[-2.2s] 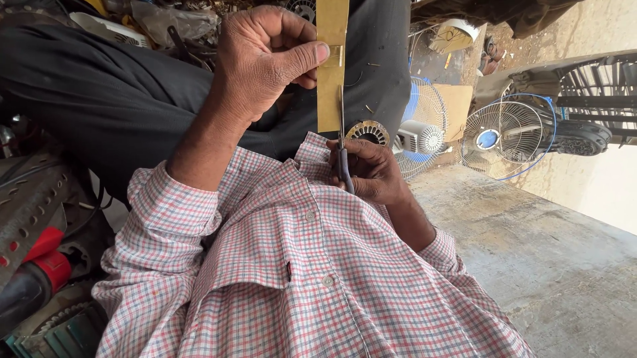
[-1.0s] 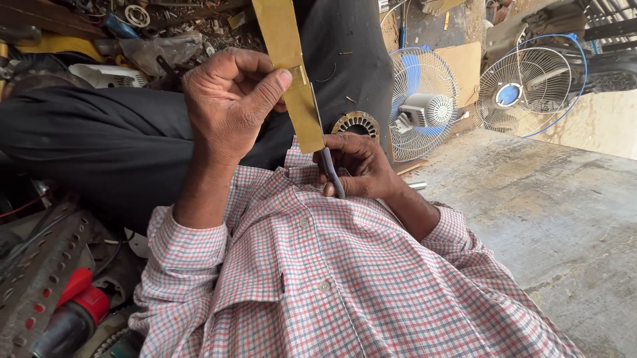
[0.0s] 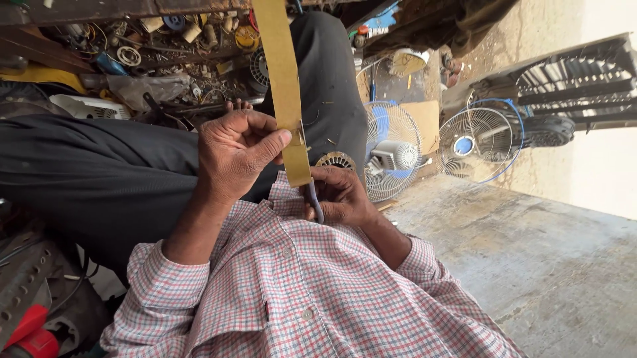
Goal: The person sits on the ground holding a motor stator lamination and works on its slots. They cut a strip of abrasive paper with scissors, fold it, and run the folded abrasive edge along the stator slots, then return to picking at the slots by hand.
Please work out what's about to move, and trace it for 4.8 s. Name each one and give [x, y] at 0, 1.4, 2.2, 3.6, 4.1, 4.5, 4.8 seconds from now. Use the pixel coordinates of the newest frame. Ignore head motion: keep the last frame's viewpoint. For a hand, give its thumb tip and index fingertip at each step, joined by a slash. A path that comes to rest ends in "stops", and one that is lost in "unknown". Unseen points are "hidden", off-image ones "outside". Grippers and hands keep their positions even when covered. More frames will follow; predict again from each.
scissors with grey-purple handles: [310, 177] [319, 175] [316, 172] [319, 178] [323, 172] [317, 181] [318, 180]
long yellow paper strip: [284, 87] [299, 102] [303, 98] [296, 115] [295, 112] [293, 118] [297, 120]
small folded yellow paper template: [296, 137] [307, 153] [299, 124] [301, 117] [299, 113] [297, 118] [300, 123]
left hand: [292, 127]/[288, 122] [301, 141]/[300, 135] [295, 115]/[295, 111] [302, 99]/[295, 90] [297, 96]/[288, 93] [292, 105]/[284, 102] [293, 112]/[285, 110]
right hand: [298, 214]/[281, 161] [311, 217]/[299, 157] [303, 209]/[294, 152] [325, 224]/[304, 176] [325, 218]/[310, 170] [321, 225]/[308, 172] [315, 222]/[302, 170]

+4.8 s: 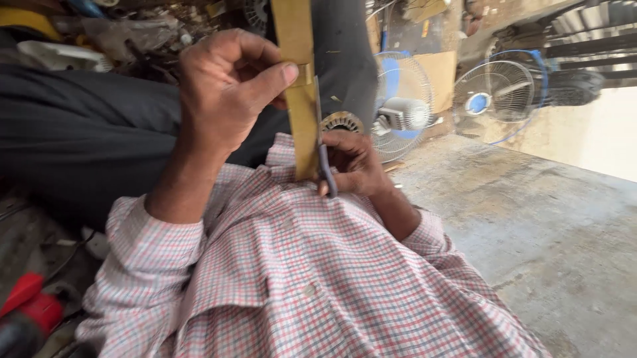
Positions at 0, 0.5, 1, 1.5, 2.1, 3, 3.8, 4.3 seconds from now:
scissors with grey-purple handles: [321, 141] [320, 140] [319, 137] [315, 140] [309, 136] [314, 128] [348, 101] [326, 121]
long yellow paper strip: [299, 70] [300, 69] [297, 70] [291, 70] [287, 77] [296, 95] [288, 89] [307, 90]
small folded yellow paper template: [303, 74] [304, 70] [300, 67] [295, 73] [291, 79] [301, 102] [292, 100] [312, 105]
left hand: [294, 60]/[284, 57] [295, 51]/[287, 52] [296, 48]/[287, 50] [289, 55]/[281, 54] [282, 69]/[275, 66] [288, 92]/[285, 86] [280, 91]/[278, 87] [299, 97]/[298, 87]
right hand: [318, 187]/[305, 129] [319, 185]/[309, 125] [320, 183]/[304, 127] [308, 183]/[294, 123] [307, 177]/[294, 127] [308, 170]/[295, 117] [332, 153]/[329, 95] [317, 166]/[308, 105]

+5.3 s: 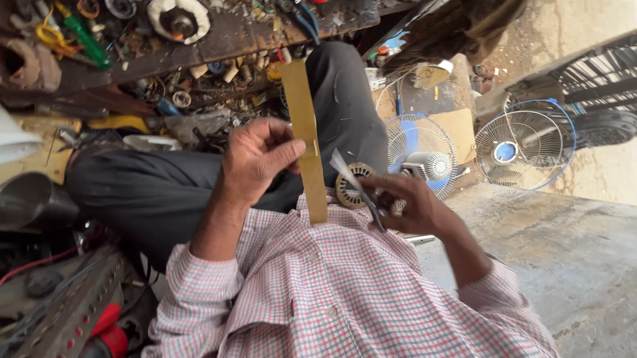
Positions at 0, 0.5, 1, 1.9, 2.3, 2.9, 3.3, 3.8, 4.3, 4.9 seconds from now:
scissors with grey-purple handles: [362, 193] [352, 200] [339, 208] [339, 208] [339, 208] [339, 208] [339, 208] [356, 222] [319, 195] [302, 189]
long yellow paper strip: [308, 141] [341, 117] [390, 121] [363, 148] [370, 147] [375, 148] [360, 142] [345, 139] [332, 135] [329, 133]
small folded yellow paper template: [312, 148] [337, 129] [283, 174] [305, 167] [307, 165] [307, 168] hidden hidden hidden hidden
left hand: [299, 142]/[299, 136] [324, 114]/[326, 107] [280, 172]/[282, 163] [300, 164]/[296, 154] [302, 165]/[299, 155] [302, 162]/[299, 157] [300, 158]/[298, 153] [287, 154]/[286, 147] [277, 150]/[275, 144] [277, 152]/[274, 146]
right hand: [371, 223]/[362, 186] [326, 202]/[323, 183] [341, 151]/[335, 142] [324, 166]/[317, 155] [325, 167]/[317, 156] [323, 170]/[319, 158] [336, 183]/[330, 175] [375, 246]/[358, 220] [334, 242]/[314, 198] [314, 234]/[293, 189]

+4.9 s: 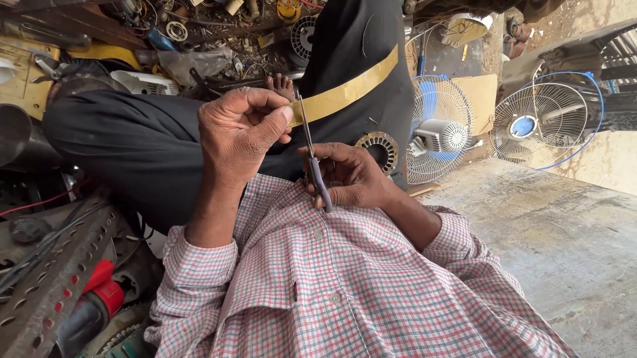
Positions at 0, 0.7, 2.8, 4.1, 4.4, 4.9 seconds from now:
scissors with grey-purple handles: [313, 156] [309, 156] [369, 187] [386, 185] [349, 152] [323, 155]
small cut piece of yellow paper: hidden hidden hidden [162, 12] [296, 114] [309, 110]
right hand: [319, 203]/[301, 152] [318, 195]/[300, 152] [384, 205]/[373, 180] [394, 206]/[380, 168] [354, 200]/[337, 148] [331, 204]/[312, 148]

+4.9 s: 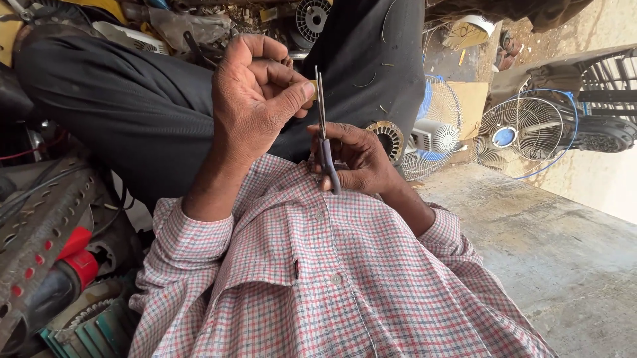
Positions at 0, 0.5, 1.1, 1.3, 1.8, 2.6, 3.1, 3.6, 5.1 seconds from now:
scissors with grey-purple handles: [324, 137] [323, 138] [368, 120] [357, 127] [326, 140] [324, 141] [323, 140] [364, 118] [393, 189]
small cut piece of yellow paper: [314, 89] [314, 92] [295, 92] [313, 99] [315, 91] [313, 91] [314, 99] [313, 97] hidden
left hand: [307, 79]/[282, 54] [310, 81]/[284, 54] [309, 95]/[296, 83] [309, 93]/[306, 82] [310, 82]/[305, 77] [307, 80]/[304, 79] [310, 88]/[306, 88] [309, 90]/[306, 83] [328, 134]/[331, 124]
right hand: [324, 189]/[310, 130] [319, 184]/[309, 131] [352, 170]/[355, 113] [346, 178]/[343, 121] [331, 193]/[313, 134] [326, 192]/[310, 135] [322, 190]/[308, 134] [347, 172]/[349, 115] [340, 134]/[338, 128]

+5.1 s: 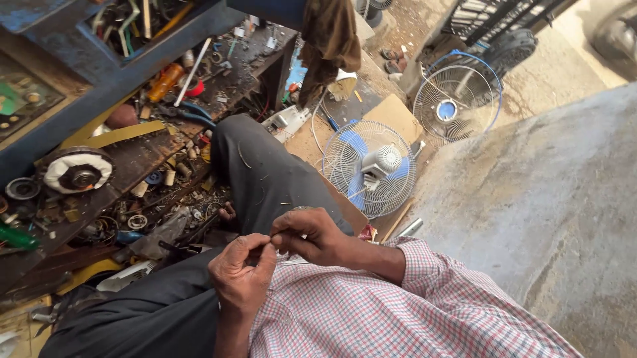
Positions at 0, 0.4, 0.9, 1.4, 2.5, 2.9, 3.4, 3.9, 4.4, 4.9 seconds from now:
left hand: [272, 244]/[266, 237] [271, 233]/[268, 225] [272, 228]/[267, 227] [266, 229]/[263, 227] [262, 232]/[259, 222] [267, 233]/[264, 228] [270, 237]/[267, 231] [271, 235]/[267, 231] [269, 231]/[265, 226] [262, 228]/[257, 229]
right hand: [277, 238]/[274, 235] [278, 230]/[272, 227] [279, 226]/[275, 222] [278, 224]/[275, 222] [275, 230]/[276, 228] [278, 231]/[273, 227] [281, 230]/[275, 229] [281, 229]/[273, 228] [280, 227]/[273, 222] [275, 221]/[272, 220]

